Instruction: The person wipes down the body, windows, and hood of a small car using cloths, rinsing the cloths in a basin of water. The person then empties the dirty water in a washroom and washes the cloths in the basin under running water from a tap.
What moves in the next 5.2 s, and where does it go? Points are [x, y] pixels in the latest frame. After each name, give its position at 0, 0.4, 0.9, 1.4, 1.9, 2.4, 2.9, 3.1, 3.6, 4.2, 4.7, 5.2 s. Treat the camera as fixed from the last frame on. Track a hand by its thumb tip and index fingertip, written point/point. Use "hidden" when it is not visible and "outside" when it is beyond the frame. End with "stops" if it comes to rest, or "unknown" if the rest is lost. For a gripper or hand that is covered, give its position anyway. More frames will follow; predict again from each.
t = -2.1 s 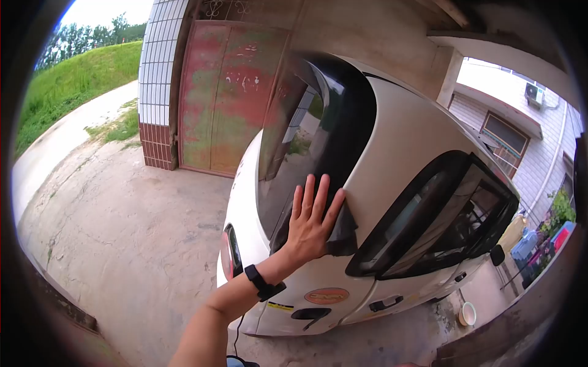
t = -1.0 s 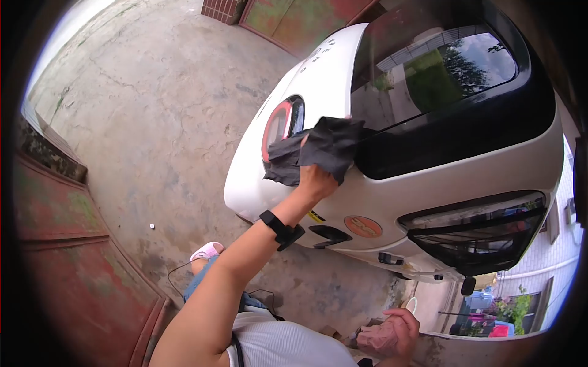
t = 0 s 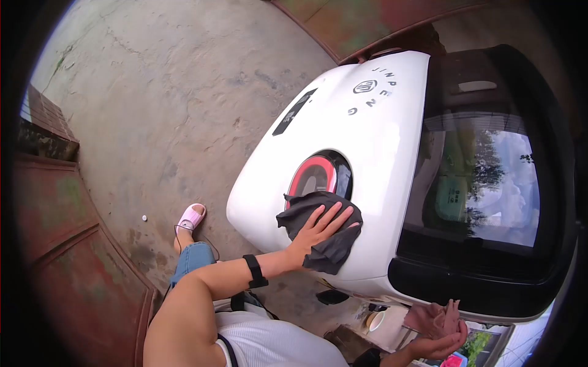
dark gray cloth: [322, 229] [309, 153] [297, 158] [314, 152] [335, 183] [287, 158] [320, 161] [326, 193] [331, 220] [307, 236] [314, 159] [312, 238]
pinkish-brown cloth: [432, 320] [436, 298] [436, 295] [438, 303] [440, 291] [442, 292] [437, 303] [435, 303] [404, 318] [352, 299] [327, 341] outside
left hand: [341, 240]/[355, 215] [317, 164]/[320, 154] [314, 170]/[317, 167] [318, 170]/[324, 160] [353, 205]/[368, 181] [298, 154]/[297, 155] [337, 174]/[337, 166] [343, 221]/[350, 200] [340, 235]/[350, 222] [315, 254]/[329, 234] [324, 165]/[320, 169] [318, 223]/[327, 224]
right hand: [458, 334]/[459, 319] [446, 307]/[458, 294] [447, 303]/[458, 292] [467, 310]/[462, 304] [452, 304]/[460, 293] [450, 302]/[462, 293] [442, 315]/[454, 304] [439, 315]/[451, 304] [412, 327]/[421, 317] [361, 299]/[364, 293] [337, 340]/[340, 336] outside/[309, 366]

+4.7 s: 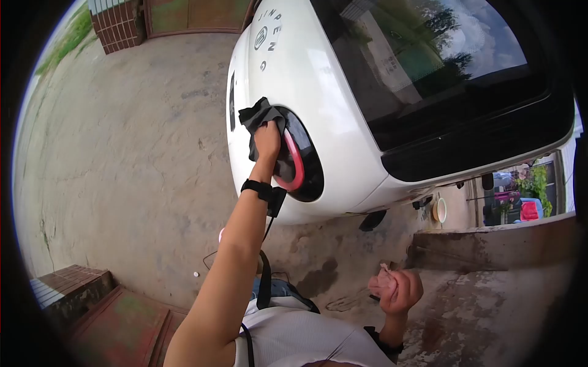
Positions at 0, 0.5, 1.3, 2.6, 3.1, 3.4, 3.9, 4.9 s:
dark gray cloth: [260, 121] [314, 189] [162, 131] [314, 99] [316, 19] [350, 98] [313, 11] [347, 31]
pinkish-brown cloth: [384, 284] [373, 327] [147, 220] [168, 49] [163, 24] [151, 26] [165, 16] [182, 10]
left hand: [270, 119]/[273, 124] [307, 172]/[318, 166] [163, 121]/[168, 119] [166, 53]/[182, 49] [161, 20]/[175, 18] [155, 22]/[166, 19] [166, 16]/[176, 9] [179, 12]/[187, 5]
right hand: [394, 277]/[395, 270] [382, 322]/[385, 315] [156, 188]/[154, 191] [313, 94]/[322, 100] [293, 13]/[305, 11] [323, 90]/[336, 86] [284, 11]/[304, 11] [336, 39]/[346, 34]

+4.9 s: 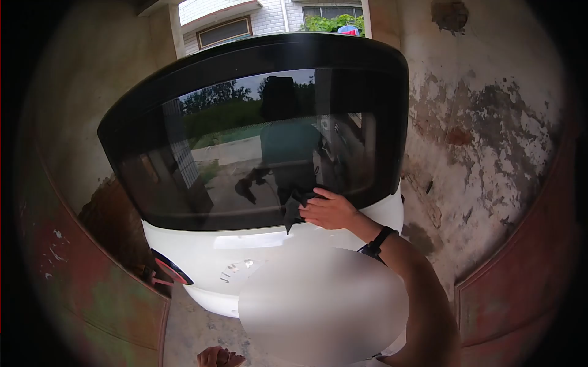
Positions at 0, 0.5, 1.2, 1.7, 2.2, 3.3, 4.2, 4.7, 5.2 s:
dark gray cloth: [299, 206] [317, 176] [230, 234] [191, 130] [193, 85] [100, 146] [143, 218] [122, 188] [156, 265]
pinkish-brown cloth: [223, 358] [233, 354] [205, 350] [169, 352] hidden [138, 289] [119, 307] [116, 322] [119, 333]
left hand: [225, 361]/[219, 353] [247, 360]/[237, 348] [210, 354]/[207, 346] [174, 353]/[170, 347] [165, 347]/[165, 341] [140, 292]/[139, 284] [118, 308]/[117, 300] [115, 323]/[114, 316] [119, 335]/[116, 328]
right hand: [307, 217]/[304, 209] [310, 197]/[309, 185] [241, 244]/[229, 230] [183, 161]/[188, 145] [183, 111]/[188, 93] [107, 162]/[103, 145] [148, 224]/[143, 216] [127, 197]/[124, 189] [160, 266]/[155, 261]

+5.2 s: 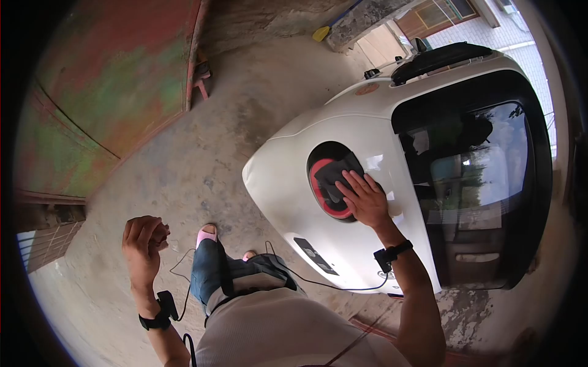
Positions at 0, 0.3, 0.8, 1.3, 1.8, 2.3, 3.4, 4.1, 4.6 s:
dark gray cloth: [338, 181] [339, 115] [342, 148] [423, 246] [418, 231] [402, 221] [295, 228] [318, 252] [313, 261]
pinkish-brown cloth: [159, 237] [159, 235] [139, 249] [184, 207] [369, 176] [418, 131] [397, 216] [406, 266] [407, 260]
left hand: [154, 237]/[157, 221] [152, 237]/[155, 222] [133, 251]/[135, 233] [175, 196]/[190, 185] [395, 156]/[396, 151] [418, 145]/[431, 120] [425, 229]/[412, 225] [419, 273]/[422, 276] [420, 272]/[424, 269]
right hand: [349, 194]/[343, 177] [336, 127]/[338, 113] [349, 163]/[347, 146] [417, 248]/[430, 243] [405, 239]/[419, 234] [382, 221]/[399, 224] [303, 225]/[298, 233] [325, 251]/[320, 251] [317, 261]/[315, 262]

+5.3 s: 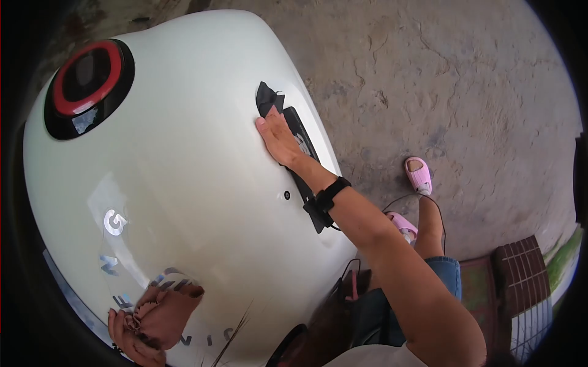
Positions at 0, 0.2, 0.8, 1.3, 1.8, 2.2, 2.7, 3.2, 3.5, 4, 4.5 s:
dark gray cloth: [271, 104] [297, 113] [318, 134] [312, 132] [314, 188] [339, 238] [335, 263] [331, 262] [354, 229] [360, 249] [341, 266]
pinkish-brown cloth: [164, 315] [163, 315] [165, 313] [162, 312] [162, 313] [159, 312] [142, 299] [129, 292] [135, 295] [123, 289] [119, 289]
left hand: [144, 338]/[117, 313] [136, 341]/[127, 321] [147, 337]/[125, 324] [136, 336]/[116, 314] [147, 342]/[122, 318] [144, 341]/[118, 316] [128, 332]/[110, 313] [118, 326]/[103, 306] [124, 330]/[109, 311] [115, 324]/[100, 303] [113, 322]/[99, 304]
right hand: [261, 117]/[264, 107] [291, 126]/[294, 118] [301, 136]/[306, 126] [297, 123]/[295, 122] [307, 202]/[300, 186] [327, 244]/[324, 234] [328, 280]/[320, 264] [320, 286]/[315, 269] [341, 241]/[340, 225] [352, 255]/[354, 244] [330, 285]/[331, 270]

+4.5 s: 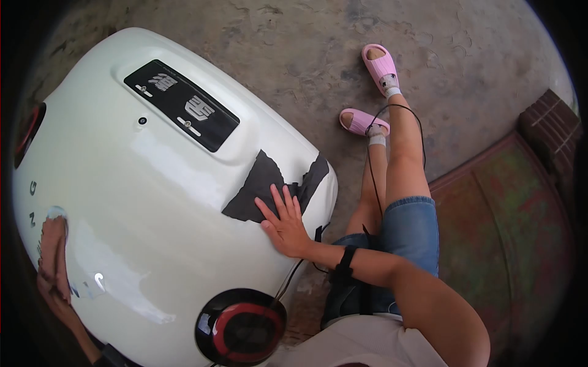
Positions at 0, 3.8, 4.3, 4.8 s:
dark gray cloth: [272, 189] [150, 32] [59, 91] hidden
pinkish-brown cloth: [53, 257] hidden [25, 150] hidden
right hand: [264, 221]/[260, 199] [152, 29]/[159, 29] [60, 85]/[61, 90] unknown

